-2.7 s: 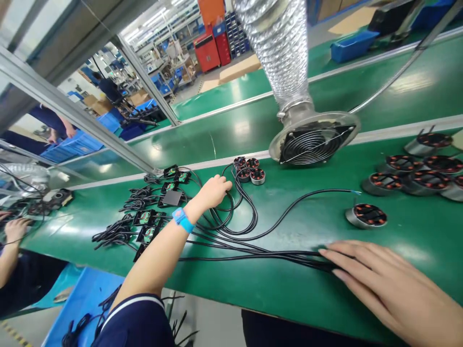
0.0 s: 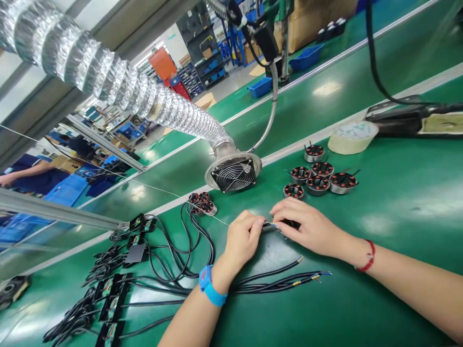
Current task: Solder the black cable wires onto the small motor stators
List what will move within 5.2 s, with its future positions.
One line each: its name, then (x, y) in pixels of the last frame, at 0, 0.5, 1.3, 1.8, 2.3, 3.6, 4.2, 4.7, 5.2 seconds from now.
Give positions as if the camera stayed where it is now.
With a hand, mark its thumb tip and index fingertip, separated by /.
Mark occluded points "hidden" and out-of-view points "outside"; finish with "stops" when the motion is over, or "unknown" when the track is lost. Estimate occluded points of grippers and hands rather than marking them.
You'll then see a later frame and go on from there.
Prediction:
soldering iron: (438, 109) (438, 109) (438, 109) (403, 171) (362, 243) (334, 251) (334, 264) (334, 263) (324, 241)
small motor stator: (288, 227) (288, 227) (279, 219) stops
thin silver solder wire: (206, 212) (210, 212) (206, 223) (204, 224) (208, 226) (211, 227) (215, 224) stops
left hand: (260, 217)/(270, 224) (269, 220)/(271, 230) (280, 224)/(269, 232) (275, 223)/(268, 228) (273, 231)/(271, 235) (267, 224)/(267, 229) stops
right hand: (275, 219)/(275, 227) (276, 220)/(275, 228) outside/(453, 86) unknown

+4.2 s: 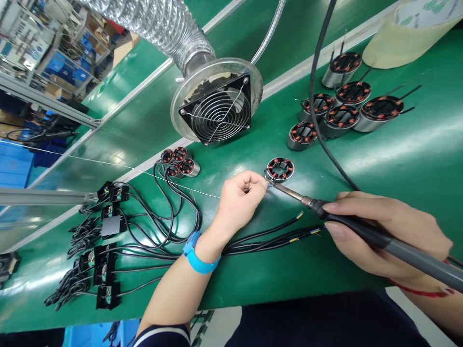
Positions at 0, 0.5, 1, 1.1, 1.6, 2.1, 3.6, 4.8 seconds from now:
soldering iron: (354, 225) (353, 223) (352, 202) (353, 204) (357, 217) (361, 207) (296, 188) (303, 179)
right hand: (325, 215)/(319, 215) (321, 213)/(317, 210) (316, 193)/(304, 178) unknown

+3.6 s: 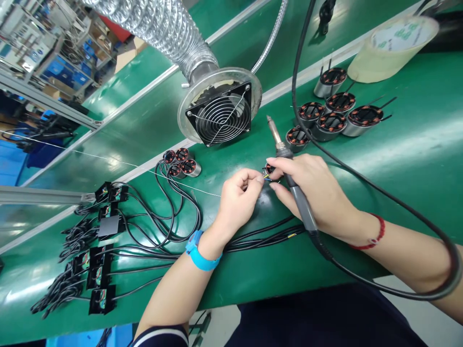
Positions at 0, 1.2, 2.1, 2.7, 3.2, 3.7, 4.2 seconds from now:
soldering iron: (293, 183) (299, 174) (298, 178) (307, 175) (289, 168) (341, 198) (337, 214)
thin silver solder wire: (197, 189) (198, 183) (198, 174) (198, 177) (193, 178) (199, 184) (201, 185)
left hand: (264, 176)/(261, 183) (264, 177)/(265, 183) (271, 178)/(273, 183) (262, 180)/(270, 185) (254, 177)/(260, 181) (259, 176)/(262, 179) (261, 175)/(262, 177)
right hand: (274, 181)/(263, 163) (276, 178)/(273, 151) (278, 178)/(272, 151) (291, 178)/(271, 160) (269, 170)/(258, 151) (308, 194)/(301, 176) (307, 209)/(303, 201)

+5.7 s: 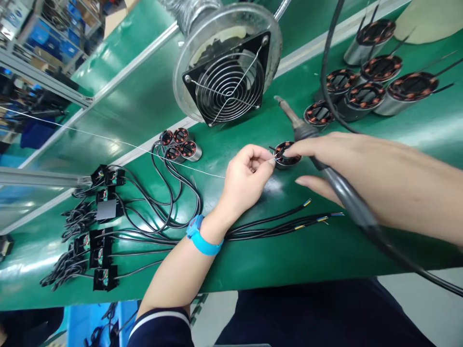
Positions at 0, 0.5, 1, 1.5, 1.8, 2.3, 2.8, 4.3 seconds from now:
soldering iron: (327, 169) (305, 159) (299, 164) (314, 153) (329, 145) (319, 148) (313, 165) (312, 161)
small motor stator: (287, 154) (280, 154) (284, 162) (289, 156) (292, 162) (296, 182) (300, 190) (294, 188)
thin silver solder wire: (201, 172) (200, 170) (198, 171) (195, 171) (197, 170) (194, 169) stops
left hand: (273, 160)/(271, 161) (271, 161)/(268, 157) (277, 160)/(268, 172) (283, 162)/(270, 171) (284, 166)/(275, 173) (279, 168)/(269, 175) (289, 169)/(269, 179) (278, 165)/(265, 175)
right hand: (301, 174)/(285, 160) (284, 159)/(272, 151) (282, 164)/(263, 152) (287, 164)/(278, 143) (292, 155)/(281, 138) (284, 163)/(279, 138) (284, 168)/(267, 155) (284, 167)/(273, 146)

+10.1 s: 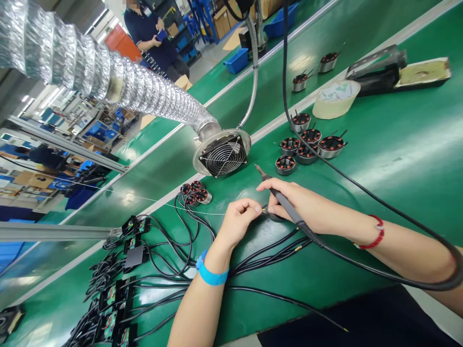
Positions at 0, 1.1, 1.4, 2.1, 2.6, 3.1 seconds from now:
soldering iron: (284, 201) (277, 206) (277, 209) (286, 205) (281, 208) (284, 208)
small motor stator: (276, 213) (267, 212) (268, 212) (272, 215) (271, 213) (265, 216)
thin silver solder wire: (203, 213) (199, 213) (198, 212) (198, 213) (198, 213) (184, 212)
black cable with control box: (212, 231) (210, 229) (209, 228) (210, 228) (209, 228) (202, 223)
left hand: (264, 207)/(260, 212) (257, 205)/(253, 211) (255, 203)/(250, 210) (259, 206)/(257, 209) (258, 203)/(254, 207) (243, 210)/(243, 218)

